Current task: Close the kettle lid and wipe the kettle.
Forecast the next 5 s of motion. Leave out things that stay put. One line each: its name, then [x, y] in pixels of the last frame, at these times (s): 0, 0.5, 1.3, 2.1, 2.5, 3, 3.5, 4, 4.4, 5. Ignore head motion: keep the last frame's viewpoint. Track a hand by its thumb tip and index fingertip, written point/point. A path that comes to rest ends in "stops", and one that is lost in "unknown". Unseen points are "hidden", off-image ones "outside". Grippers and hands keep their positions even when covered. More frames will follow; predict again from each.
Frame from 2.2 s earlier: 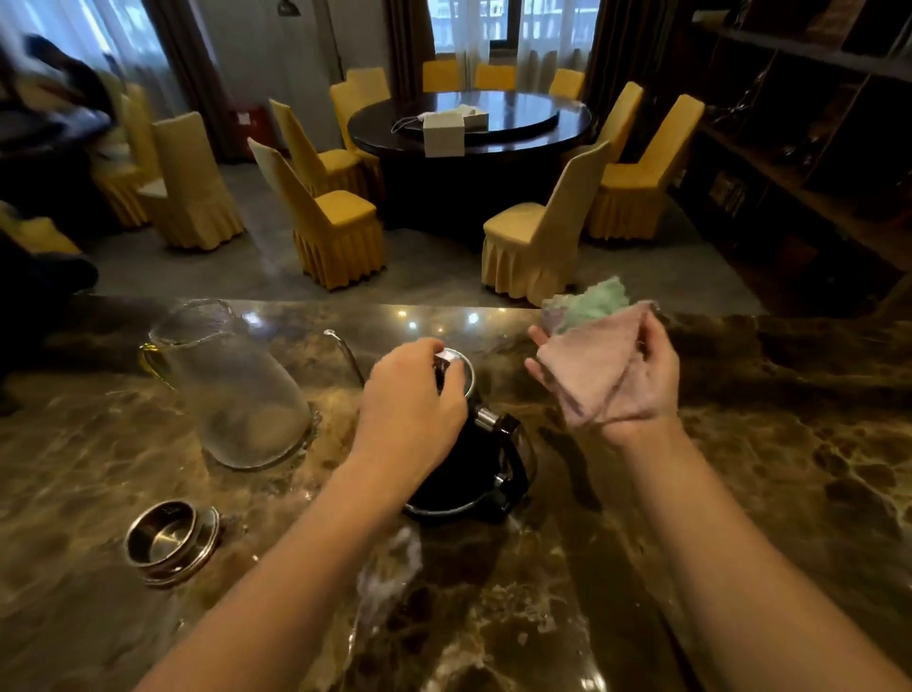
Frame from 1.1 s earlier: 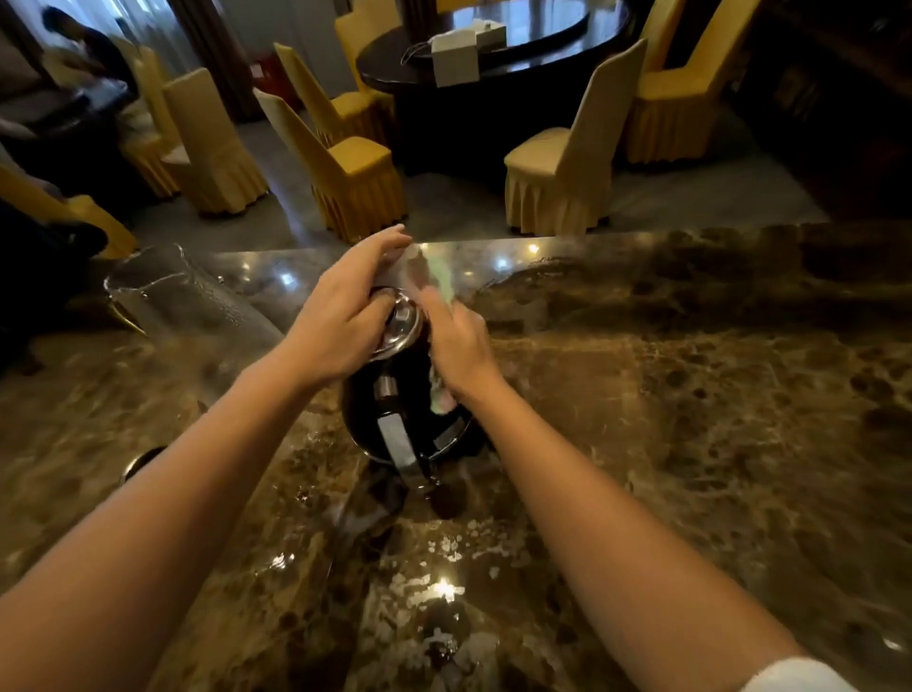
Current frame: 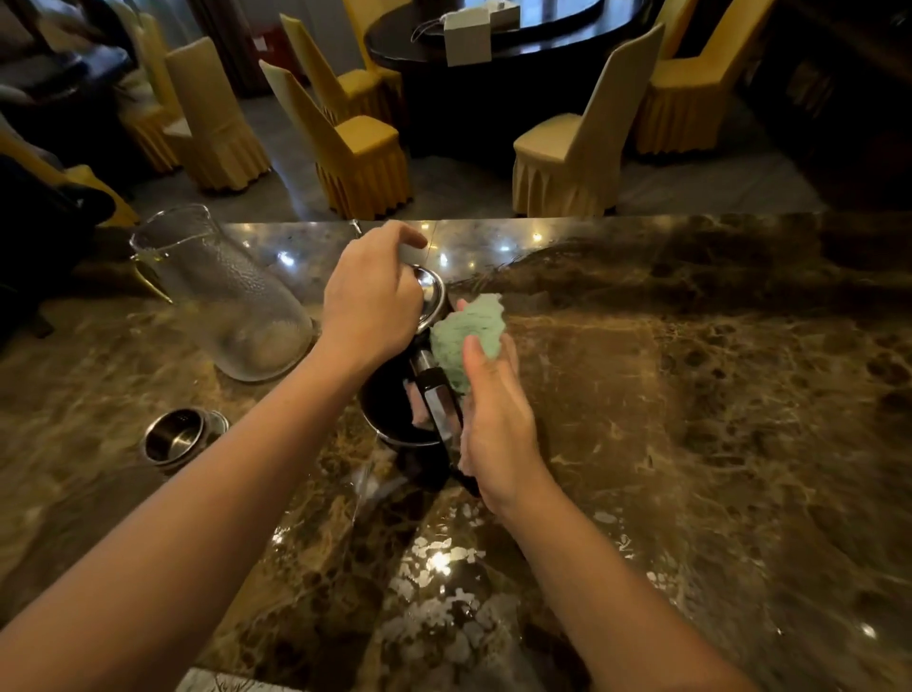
black gooseneck kettle: [413, 364] [417, 361] [419, 362] [421, 361] [407, 367] [395, 368] [417, 358] [419, 362] [408, 367] [417, 367]
pink and green cloth: [462, 350] [456, 428] [421, 435] [441, 444] [428, 412] [413, 397] [407, 424] [422, 424] [457, 397] [594, 170]
left hand: [395, 263]/[419, 235] [392, 261]/[415, 243] [397, 263]/[424, 257] [401, 260]/[426, 256] [400, 262]/[429, 260] [401, 261]/[427, 260] [401, 265]/[430, 263] [410, 268]/[435, 264] [411, 249]/[430, 245] [406, 260]/[431, 238]
right hand: [463, 338]/[451, 306] [467, 418]/[445, 371] [409, 434]/[390, 419] [462, 472]/[464, 422] [432, 336]/[441, 374] [425, 370]/[417, 378] [368, 418]/[405, 416] [373, 409]/[411, 415] [400, 339]/[439, 344] [736, 110]/[632, 119]

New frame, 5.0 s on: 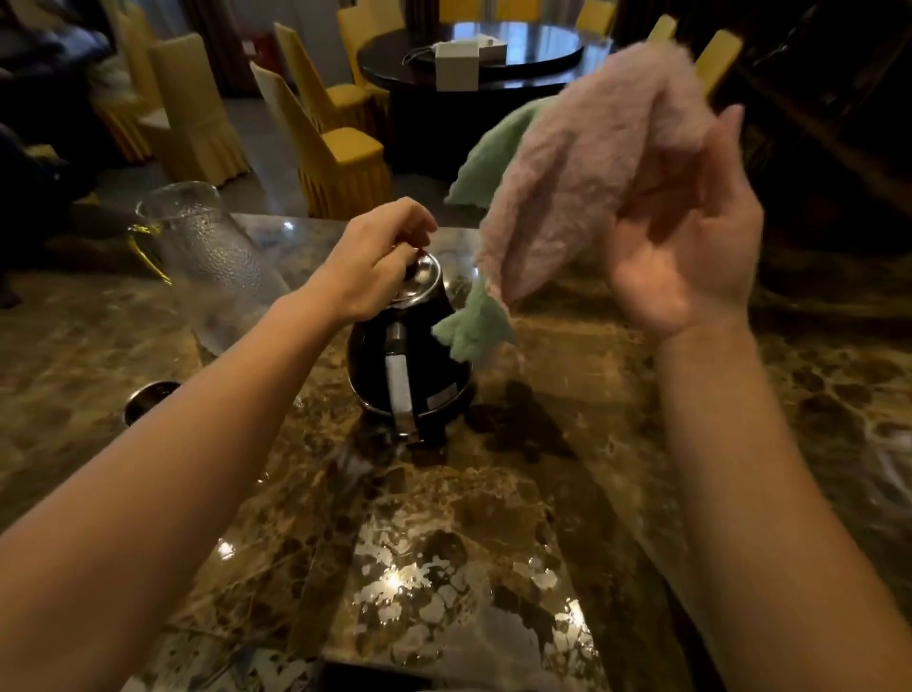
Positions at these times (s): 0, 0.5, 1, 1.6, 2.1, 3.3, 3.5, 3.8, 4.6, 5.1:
black gooseneck kettle: [409, 347] [397, 344] [383, 341] [378, 334] [382, 321] [403, 340] [407, 340] [415, 343] [415, 354] [423, 341]
pink and green cloth: [577, 178] [459, 374] [430, 345] [465, 371] [469, 358] [477, 321] [495, 304] [636, 206] [438, 285] [416, 221]
left hand: [406, 248]/[430, 231] [432, 218]/[411, 224] [431, 232]/[425, 190] [417, 203]/[393, 223] [408, 201]/[405, 190] [441, 234]/[420, 227] [440, 229]/[422, 230] [448, 228]/[446, 237] [438, 215]/[440, 192] [444, 216]/[438, 172]
right hand: [689, 139]/[610, 140] [460, 232]/[459, 253] [432, 256]/[415, 254] [422, 244]/[442, 226] [399, 290]/[419, 289] [471, 294]/[473, 278] [489, 253]/[485, 248] [646, 135]/[635, 156] [390, 321]/[435, 242] [423, 203]/[402, 220]

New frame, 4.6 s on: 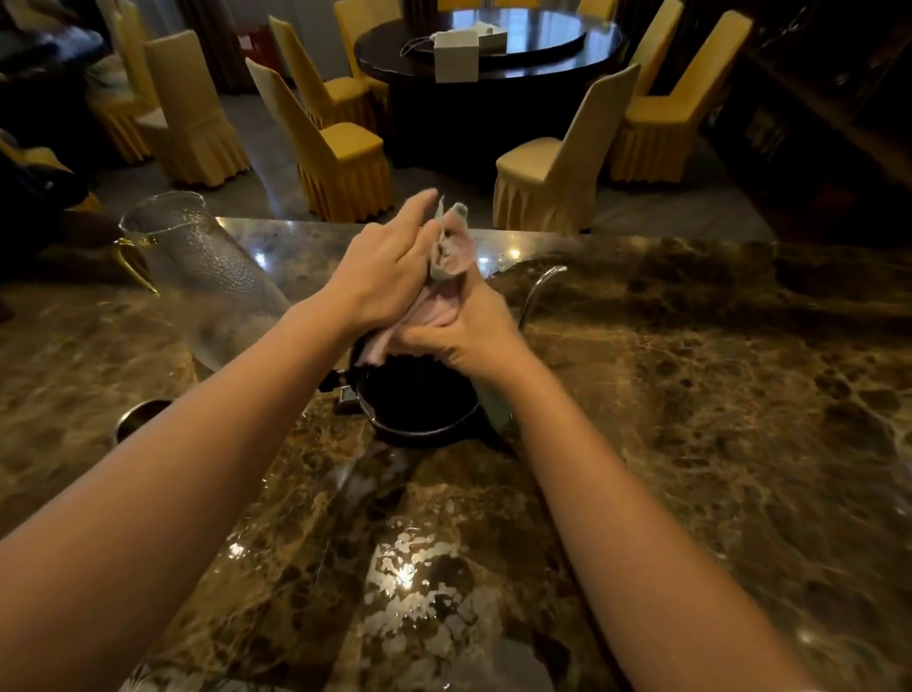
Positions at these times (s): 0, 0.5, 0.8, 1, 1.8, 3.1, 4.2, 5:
black gooseneck kettle: [416, 371] [422, 358] [422, 356] [414, 358] [418, 352] [461, 350] [444, 355] [435, 340]
pink and green cloth: [439, 297] [414, 228] [451, 284] [477, 324] [473, 300] [547, 484] [522, 269] [503, 333]
left hand: [437, 224]/[439, 197] [443, 224]/[436, 176] [425, 232]/[436, 193] [419, 245]/[444, 198] [427, 245]/[423, 248] [480, 249]/[500, 251] [457, 240]/[448, 285] [426, 239]/[440, 255]
right hand: [389, 338]/[435, 250] [421, 209]/[399, 227] [430, 261]/[408, 264] [457, 278]/[449, 287] [468, 271]/[450, 287] [602, 459]/[545, 436] [541, 257]/[528, 258] [477, 280]/[461, 300]

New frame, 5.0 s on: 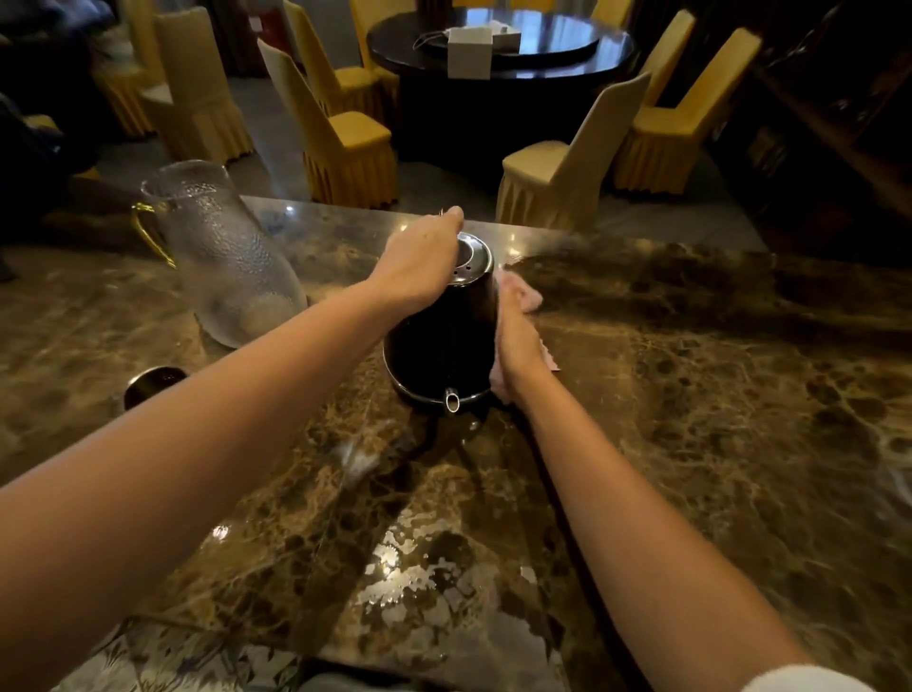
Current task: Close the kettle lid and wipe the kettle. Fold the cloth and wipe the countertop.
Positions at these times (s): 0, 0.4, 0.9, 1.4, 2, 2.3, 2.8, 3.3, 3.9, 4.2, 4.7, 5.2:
black gooseneck kettle: [445, 325] [458, 303] [435, 316] [448, 317] [452, 335] stops
pink and green cloth: [513, 321] [414, 364] [466, 382] [459, 421] [567, 362] [575, 371] [685, 414] [829, 190] [713, 462] [684, 412] [651, 396] [710, 410]
left hand: [447, 222]/[458, 240] [464, 227]/[463, 258] [470, 228]/[468, 262] [470, 227]/[470, 259] [531, 185]/[523, 260] [566, 293]/[565, 281] [791, 245]/[823, 236] [726, 100]/[757, 77] [588, 532]/[613, 539] [604, 351]/[603, 336] [584, 442]/[577, 428] [606, 311]/[611, 316]
right hand: [492, 267]/[473, 287] [423, 348]/[390, 358] [487, 328]/[432, 351] [475, 327]/[441, 365] [584, 274]/[545, 247] [700, 283]/[694, 244] [797, 355]/[794, 319] outside [870, 573]/[858, 568] [771, 360]/[758, 356] [732, 452]/[724, 431] [846, 340]/[841, 345]

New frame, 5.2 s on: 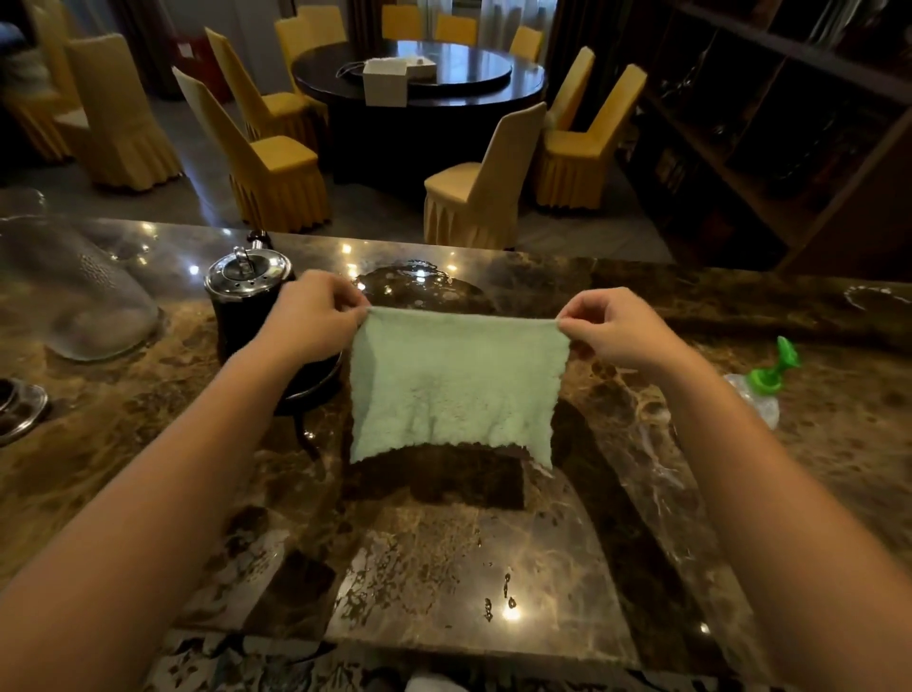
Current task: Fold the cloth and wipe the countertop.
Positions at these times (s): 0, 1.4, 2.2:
pink and green cloth: [456, 382] [466, 437] [493, 442]
left hand: [365, 305]/[372, 309] [453, 451]/[481, 454] [510, 488]/[480, 455]
right hand: [555, 320]/[552, 325] [460, 452]/[453, 443] [493, 442]/[468, 401]

